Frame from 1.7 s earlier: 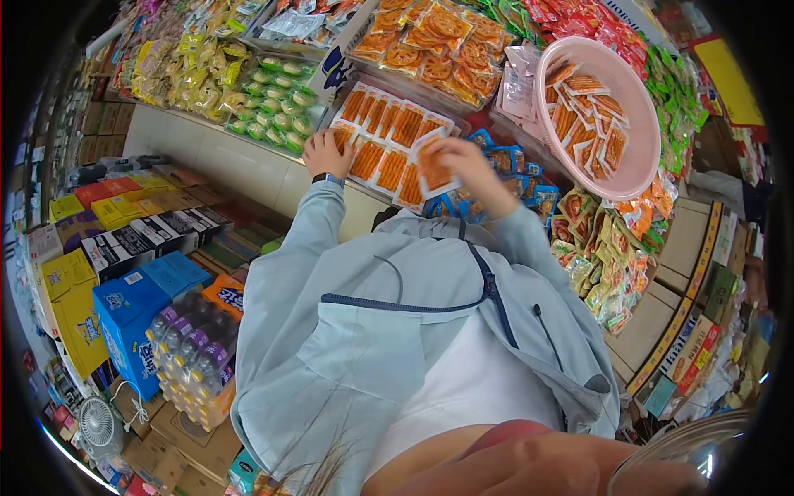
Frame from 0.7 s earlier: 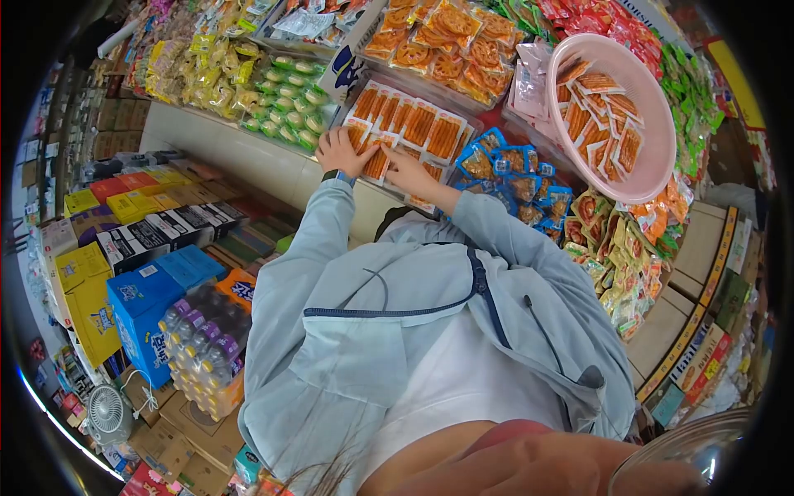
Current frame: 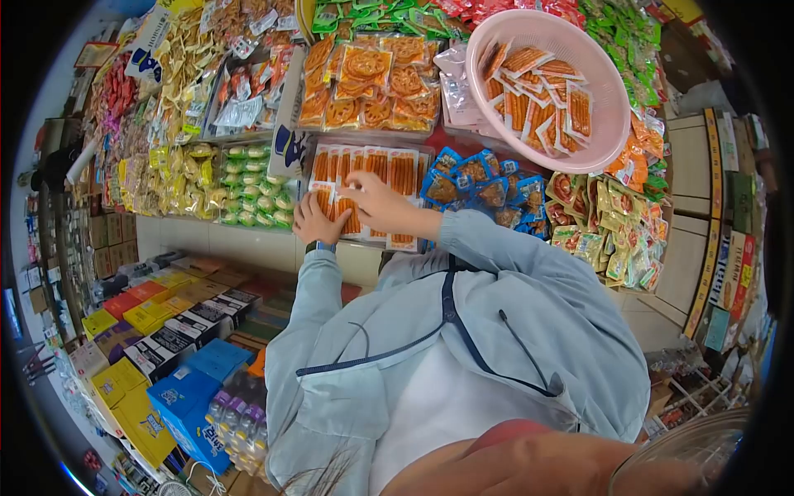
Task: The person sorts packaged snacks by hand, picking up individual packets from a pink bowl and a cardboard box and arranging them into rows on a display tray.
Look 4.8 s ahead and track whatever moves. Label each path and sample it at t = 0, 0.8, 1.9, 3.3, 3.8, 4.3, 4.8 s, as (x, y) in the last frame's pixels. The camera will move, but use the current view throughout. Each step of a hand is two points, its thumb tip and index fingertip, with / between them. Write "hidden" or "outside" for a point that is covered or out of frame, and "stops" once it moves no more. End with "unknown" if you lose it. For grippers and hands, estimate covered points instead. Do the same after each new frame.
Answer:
orange snack stick packet: hidden (497, 57) (372, 173) stops
orange snack stick packet: hidden hidden hidden (409, 218) (369, 219) stops
right hand: (363, 210)/(338, 190) (485, 72)/(490, 57) (382, 179)/(368, 170) (410, 210)/(402, 209) (385, 229)/(376, 222) (382, 251)/(362, 233) (369, 204)/(353, 174)

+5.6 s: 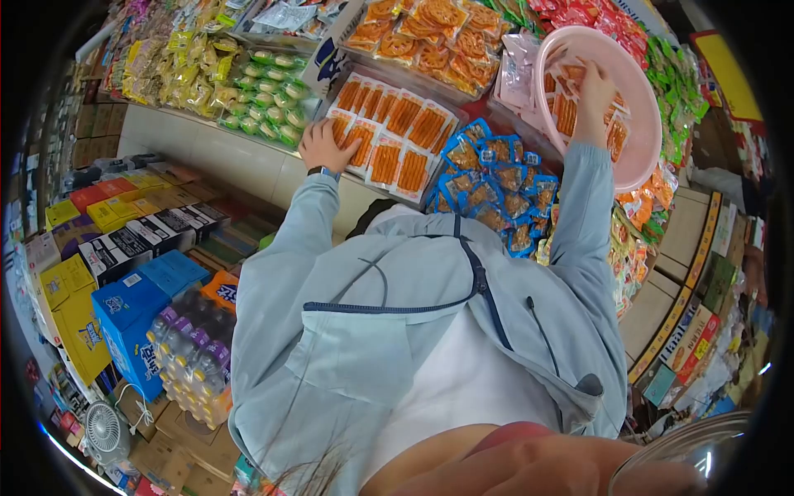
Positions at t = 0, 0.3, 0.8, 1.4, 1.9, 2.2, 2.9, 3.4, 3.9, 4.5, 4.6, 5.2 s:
orange snack stick packet: hidden (458, 90) (385, 156) stops
orange snack stick packet: hidden hidden hidden (618, 138) (618, 138) (621, 135) (420, 158) (409, 170) stops
right hand: (589, 59)/(587, 57) (464, 110)/(462, 105) (386, 178)/(378, 164) (394, 181)/(374, 166) (582, 130)/(596, 129) (601, 136)/(604, 136) (402, 184)/(406, 179) (406, 189)/(407, 158) (562, 98)/(579, 81) (566, 98)/(568, 94) (568, 97)/(569, 97) (497, 115)/(495, 114)

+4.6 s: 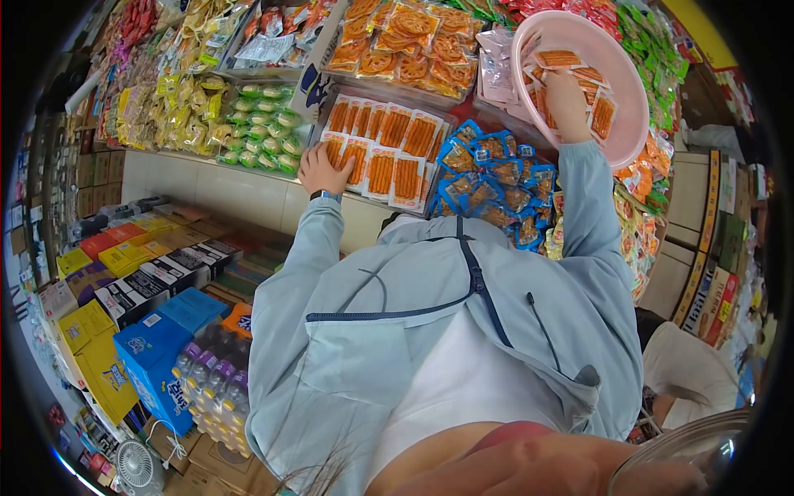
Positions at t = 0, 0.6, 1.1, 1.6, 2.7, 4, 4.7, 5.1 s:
orange snack stick packet: hidden (454, 122) (370, 170) (382, 174) (382, 174) (382, 174) (382, 174) hidden
orange snack stick packet: hidden hidden hidden hidden hidden hidden (503, 93) (417, 174)
left hand: (351, 159)/(324, 142) (351, 159)/(325, 143) (351, 159)/(324, 141) (359, 163)/(326, 141) (357, 162)/(324, 141) (347, 156)/(325, 142) (343, 155)/(325, 141) (411, 179)/(413, 158)
right hand: (549, 83)/(550, 83) (481, 114)/(479, 113) (392, 195)/(376, 168) (448, 109)/(444, 81) (401, 155)/(388, 143) (545, 91)/(548, 78) (542, 105)/(540, 100) (419, 210)/(423, 207)

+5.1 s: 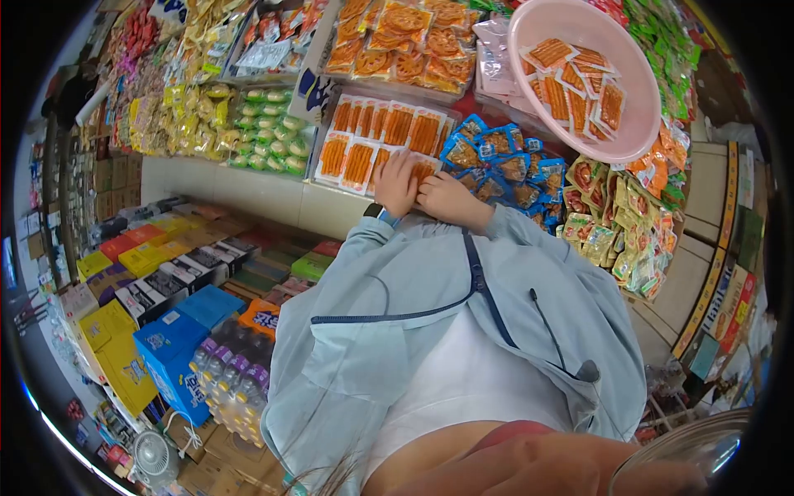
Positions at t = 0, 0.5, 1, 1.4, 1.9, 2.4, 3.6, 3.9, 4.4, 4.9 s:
orange snack stick packet: hidden hidden (603, 84) (422, 138) (427, 129) (430, 136) stops
left hand: (414, 177)/(415, 156) (436, 185)/(438, 162) (434, 186)/(437, 160) (406, 171)/(407, 144) (401, 163)/(405, 133) (399, 161)/(405, 135) (398, 149)/(397, 126) stops
right hand: (422, 209)/(426, 206) (597, 95)/(612, 80) (610, 88)/(623, 70) (416, 158)/(421, 125) (412, 146)/(429, 124) (575, 89)/(595, 85) (406, 148)/(411, 120) (566, 92)/(588, 76) (588, 110)/(595, 105) (587, 120)/(598, 122)

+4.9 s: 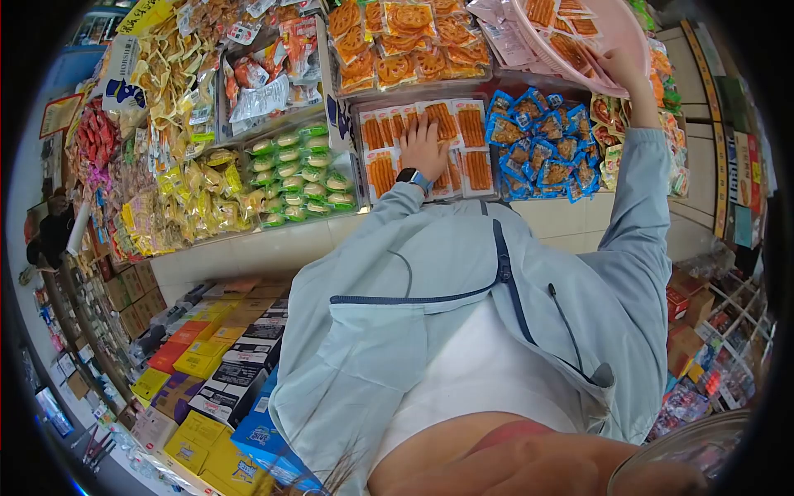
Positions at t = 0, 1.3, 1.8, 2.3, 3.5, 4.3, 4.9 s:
orange snack stick packet: (572, 53) (441, 124) stops
orange snack stick packet: hidden (574, 56) (595, 48) (399, 134) (409, 127) stops
orange snack stick packet: hidden hidden hidden hidden (562, 49) (382, 131) (376, 129)
left hand: (446, 144)/(435, 120) (424, 145)/(408, 119) (425, 143)/(402, 122) (396, 139)/(382, 121) (385, 131)/(379, 118) (380, 145)/(376, 123) (408, 141)/(387, 114)
right hand: (595, 64)/(601, 62) (583, 63)/(593, 53) (607, 53)/(612, 53) (437, 164)/(432, 153) (566, 58)/(580, 49) (399, 160)/(398, 138) (534, 48)/(531, 27)

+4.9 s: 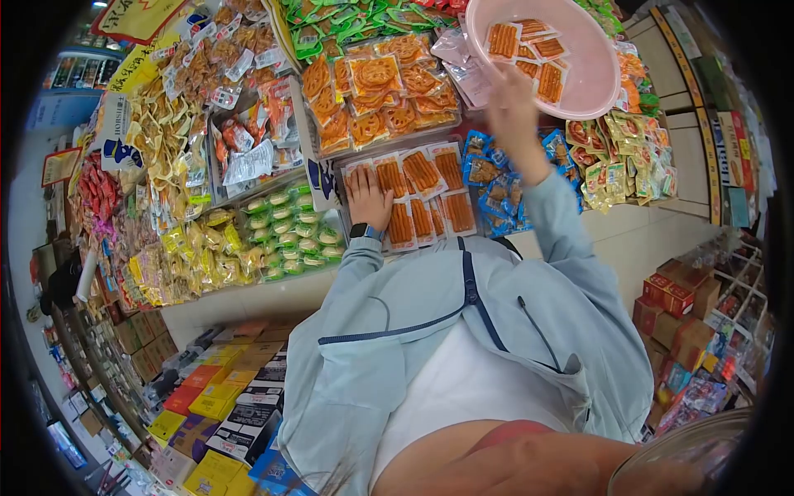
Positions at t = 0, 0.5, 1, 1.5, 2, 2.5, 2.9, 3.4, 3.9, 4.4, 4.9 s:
orange snack stick packet: (502, 41) (498, 40) (437, 115) (361, 183) stops
orange snack stick packet: hidden hidden hidden hidden hidden (529, 46) (516, 54) (379, 230) (372, 229) (372, 229) hidden
orange snack stick packet: hidden hidden hidden hidden hidden hidden hidden hidden hidden (532, 41) (389, 208)
left hand: (390, 191)/(367, 168) (389, 191)/(369, 168) (381, 190)/(364, 168) (377, 211)/(363, 185) (386, 188)/(363, 164) (386, 188)/(364, 165) (364, 189)/(355, 164) (372, 221)/(365, 197) unknown
right hand: (493, 92)/(487, 71) (489, 34)/(487, 30) (446, 141)/(441, 125) (389, 210)/(375, 198) (510, 38)/(514, 22) (512, 49)/(511, 27) (512, 51)/(502, 29) (392, 235)/(371, 223) (520, 37)/(524, 18) (519, 32)/(517, 25) (402, 225)/(390, 215)

